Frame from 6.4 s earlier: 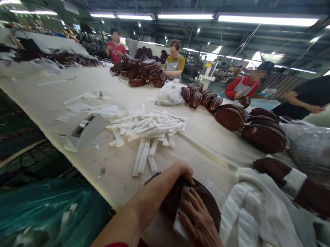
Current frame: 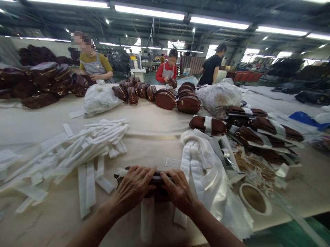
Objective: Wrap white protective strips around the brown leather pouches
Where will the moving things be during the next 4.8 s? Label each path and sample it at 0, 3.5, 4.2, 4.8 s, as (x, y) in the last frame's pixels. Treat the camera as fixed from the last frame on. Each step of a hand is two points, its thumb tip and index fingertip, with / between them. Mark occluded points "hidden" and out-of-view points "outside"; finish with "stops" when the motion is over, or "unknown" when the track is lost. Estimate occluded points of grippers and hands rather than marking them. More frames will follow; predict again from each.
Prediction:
brown leather pouch: (148, 184) (140, 187) (146, 190) (148, 190)
wide white protective strip: (147, 216) (141, 202) (145, 196) (144, 193)
left hand: (156, 182)/(157, 170) (143, 165)/(147, 162) (148, 171)/(148, 171) (146, 171)/(144, 169)
right hand: (164, 186)/(159, 174) (140, 228)/(139, 225) (147, 161)/(151, 157) (140, 163)/(145, 163)

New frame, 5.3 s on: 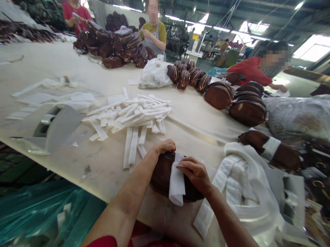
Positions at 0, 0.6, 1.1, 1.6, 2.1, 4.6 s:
left hand: (179, 151)/(176, 152) (180, 151)/(178, 149) (168, 191)/(179, 182) (165, 190)/(176, 183) (161, 192)/(172, 187) (165, 186)/(185, 187)
right hand: (179, 167)/(176, 167) (177, 182)/(173, 183) (183, 194)/(173, 185) (187, 197)/(173, 184) (182, 199)/(171, 188) (205, 228)/(196, 228)

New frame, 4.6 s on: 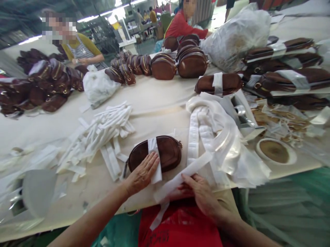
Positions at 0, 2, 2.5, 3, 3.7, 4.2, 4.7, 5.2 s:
brown leather pouch: (155, 154) (153, 148) (152, 150) stops
wide white protective strip: (155, 161) (154, 153) (153, 154) (152, 154) (152, 152) (150, 150) (148, 150) (150, 153)
long white protective strip: (183, 176) (162, 158) (134, 166) stops
left hand: (149, 170)/(160, 160) (151, 164)/(160, 153) (154, 164)/(160, 154) (153, 164)/(155, 151) (161, 168)/(155, 150) (159, 166)/(149, 148) (156, 164)/(150, 149) (160, 169)/(155, 154)
right hand: (182, 176)/(182, 180) (164, 164)/(168, 167) (163, 168)/(152, 165) (164, 165)/(155, 166) (160, 157)/(153, 151) (157, 151)/(150, 152) (152, 160)/(151, 165) (156, 164)/(153, 170)

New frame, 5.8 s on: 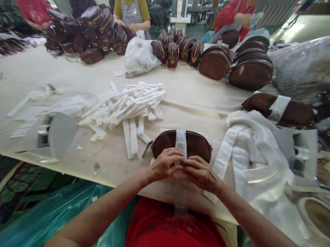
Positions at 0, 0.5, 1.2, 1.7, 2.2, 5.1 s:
wide white protective strip: (180, 154) (181, 161) (181, 171) (180, 151) (180, 149) hidden
left hand: (183, 168)/(184, 161) (183, 169)/(185, 161) (181, 169)/(185, 166) (174, 172)/(180, 169) (180, 165)/(181, 165) unknown
right hand: (186, 172)/(179, 170) (194, 186)/(183, 179) (191, 211)/(180, 205) (186, 151)/(179, 155) (180, 144)/(181, 150) outside/(326, 209)

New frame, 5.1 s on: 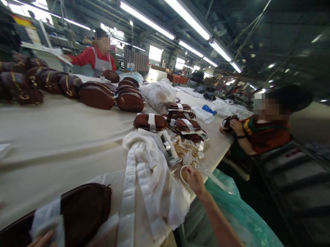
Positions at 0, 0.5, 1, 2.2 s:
brown leather pouch: hidden hidden outside (46, 243)
wide white protective strip: hidden hidden (44, 236) (52, 239)
piece of clear tape: hidden (127, 176) (80, 198) (53, 220)
right hand: (186, 170)/(185, 174) (146, 192)/(149, 193) (109, 212)/(107, 219) (53, 214)/(54, 203)

